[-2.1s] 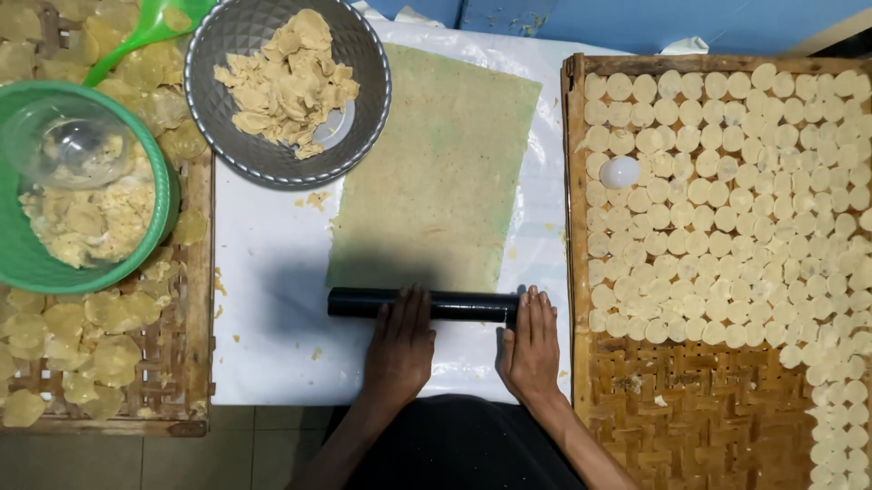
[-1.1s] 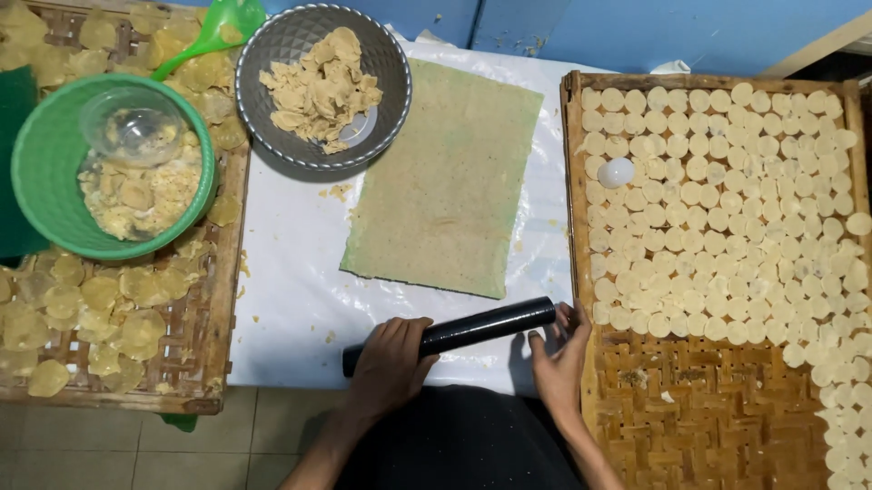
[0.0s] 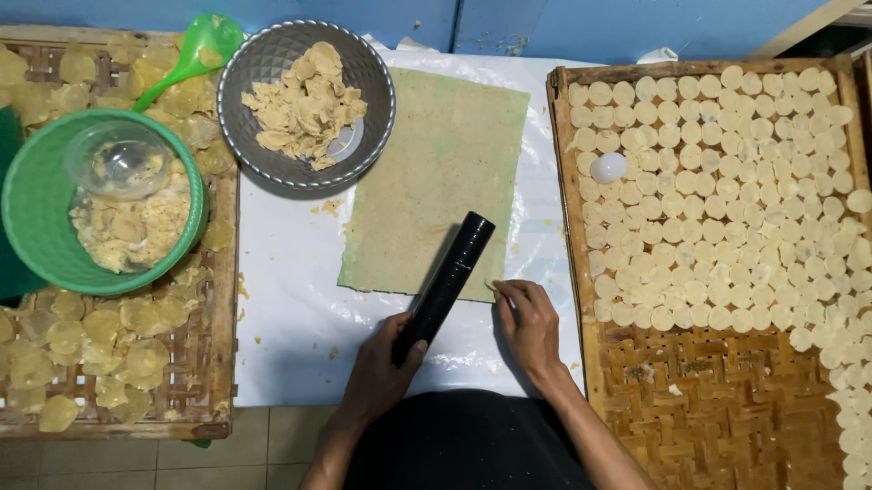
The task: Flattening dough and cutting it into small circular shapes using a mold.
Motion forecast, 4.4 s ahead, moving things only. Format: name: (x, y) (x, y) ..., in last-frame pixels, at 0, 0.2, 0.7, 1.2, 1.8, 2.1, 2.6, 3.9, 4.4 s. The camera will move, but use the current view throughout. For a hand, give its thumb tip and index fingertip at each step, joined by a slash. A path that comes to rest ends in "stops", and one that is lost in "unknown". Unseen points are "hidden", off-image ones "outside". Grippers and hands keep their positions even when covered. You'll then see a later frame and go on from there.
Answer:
black rolling pin: (440, 294) (448, 288) (434, 274) (441, 297) (458, 361) (461, 367) (459, 363) (293, 317) (300, 308)
left hand: (420, 348)/(413, 320) (431, 337)/(416, 298) (451, 285)/(430, 249) (452, 310)/(439, 267) (451, 358)/(435, 338) (451, 359)/(439, 340) (467, 363)/(442, 337) (358, 333)/(349, 302) (341, 332)/(340, 303)
right hand: (499, 296)/(496, 285) (499, 305)/(493, 285) (500, 227)/(509, 200) (511, 295)/(528, 258) (510, 339)/(515, 309) (499, 298)/(508, 286) (507, 331)/(504, 325) (370, 275)/(366, 233) (433, 279)/(429, 262)

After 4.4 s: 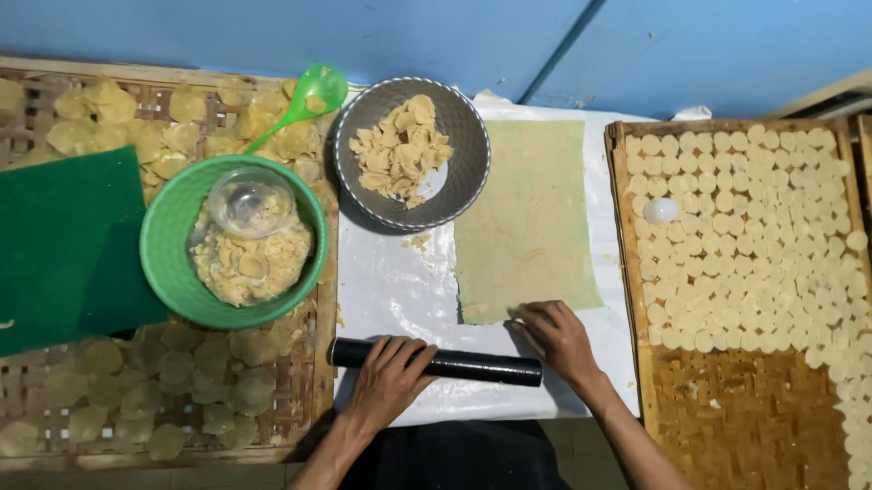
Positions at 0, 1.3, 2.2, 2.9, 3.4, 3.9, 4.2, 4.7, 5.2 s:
black rolling pin: (436, 362) (459, 345) (428, 363) (390, 309) (348, 300) stops
green board with flattened dough: (525, 219) (525, 219) (525, 219) (525, 219) (511, 225) (536, 258) (537, 311) stops
small white round mold: (661, 210) (661, 210) (661, 210) (661, 210) (661, 210) (661, 210) (661, 210) (655, 218) (489, 228)
left hand: (432, 376)/(434, 348) (454, 373)/(444, 330) (415, 377)/(434, 356) (387, 358)/(358, 344) (440, 311)/(421, 307) (471, 326)/(458, 355) (473, 355)/(451, 402) (454, 240)/(465, 204) (456, 232)/(472, 215)
right hand: (517, 325)/(515, 309) (500, 380)/(511, 343) (488, 370)/(478, 347) (606, 272)/(620, 268) (601, 299)/(580, 294) (595, 323)/(586, 335) (636, 323)/(636, 331) (645, 224)/(674, 210) (483, 244)/(495, 216)

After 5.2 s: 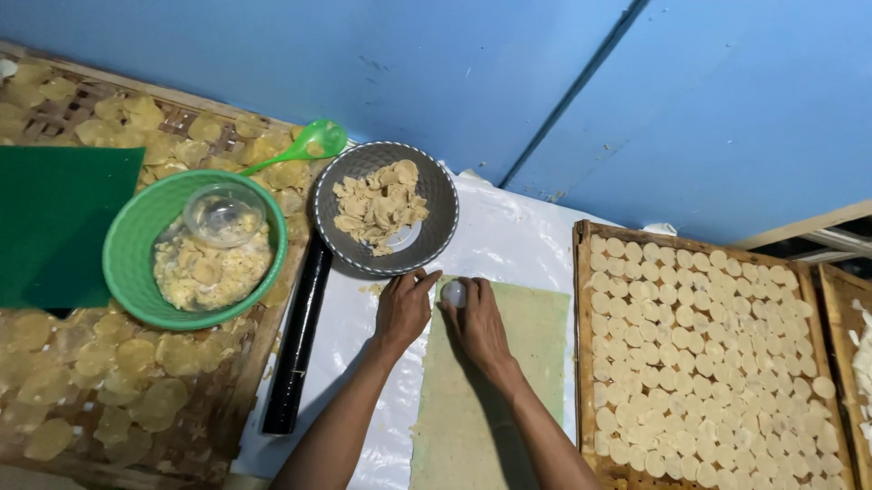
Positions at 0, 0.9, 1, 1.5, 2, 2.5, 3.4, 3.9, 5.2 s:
small white round mold: (454, 293) (445, 286) (446, 287) (472, 291) (467, 285) (501, 291) (490, 287) (519, 305) (538, 300)
right hand: (442, 304)/(459, 280) (436, 295)/(456, 283) (439, 295)/(455, 281) (459, 296)/(480, 281) (456, 290)/(477, 284) (491, 295)/(510, 280) (476, 292)/(494, 287) (511, 309)/(527, 295) (531, 302)/(548, 290)

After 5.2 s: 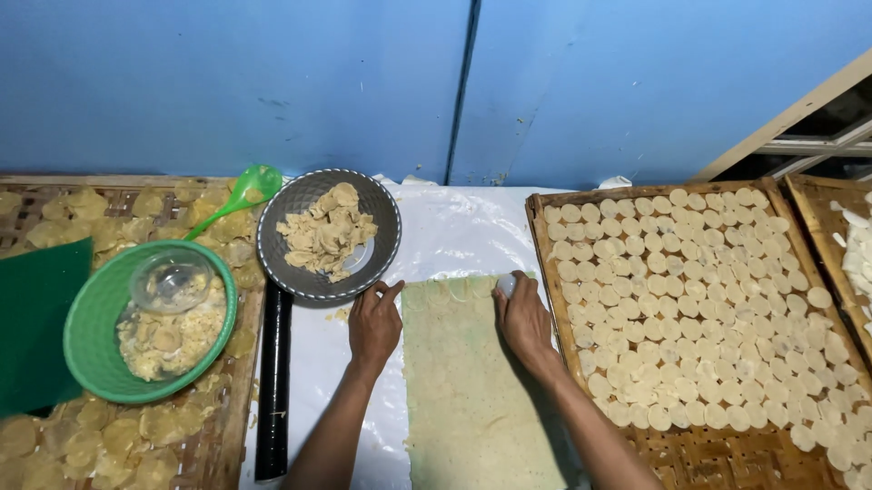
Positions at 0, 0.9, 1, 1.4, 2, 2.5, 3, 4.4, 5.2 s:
small white round mold: (507, 284) (537, 292) (533, 287) (524, 283) (515, 283) (417, 318) (415, 315) (436, 309) (461, 310)
right hand: (499, 288)/(514, 272) (528, 296)/(546, 281) (525, 292)/(544, 279) (514, 286)/(538, 273) (502, 285)/(522, 272) (410, 328)/(424, 306) (413, 329)/(422, 305) (426, 320)/(443, 303) (450, 316)/(468, 299)

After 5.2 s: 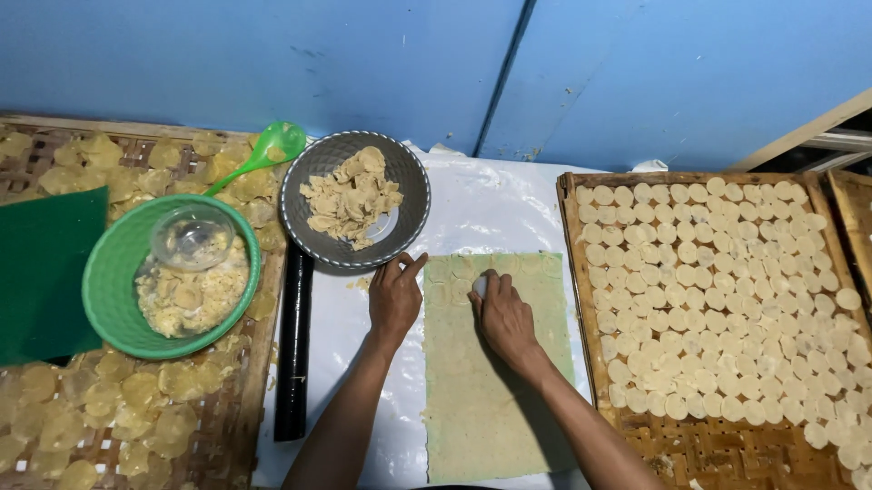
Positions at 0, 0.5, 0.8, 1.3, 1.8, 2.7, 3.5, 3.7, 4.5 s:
small white round mold: (482, 286) (478, 281) (494, 284) (504, 282) (501, 282) (525, 284) (551, 286) (548, 287) (441, 320)
right hand: (471, 291)/(489, 276) (467, 293)/(483, 278) (484, 292)/(498, 273) (492, 286)/(510, 278) (491, 286)/(507, 274) (514, 286)/(534, 280) (538, 286)/(561, 282) (534, 290)/(558, 283) (432, 331)/(448, 307)

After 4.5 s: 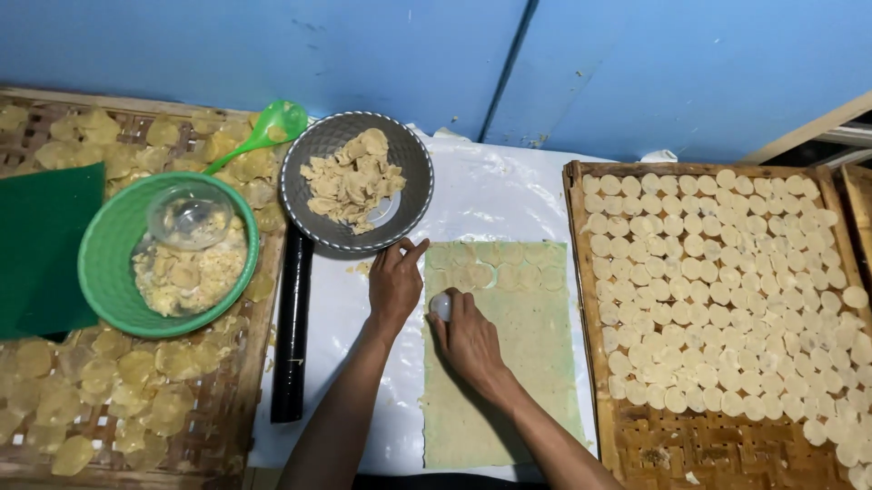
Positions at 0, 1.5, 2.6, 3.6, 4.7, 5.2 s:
small white round mold: (441, 305) (458, 299) (481, 296) (508, 297) (531, 297) (530, 293)
right hand: (433, 316)/(449, 292) (446, 302)/(470, 295) (468, 302)/(490, 288) (498, 302)/(512, 285) (521, 302)/(535, 288) (517, 297)/(534, 289)

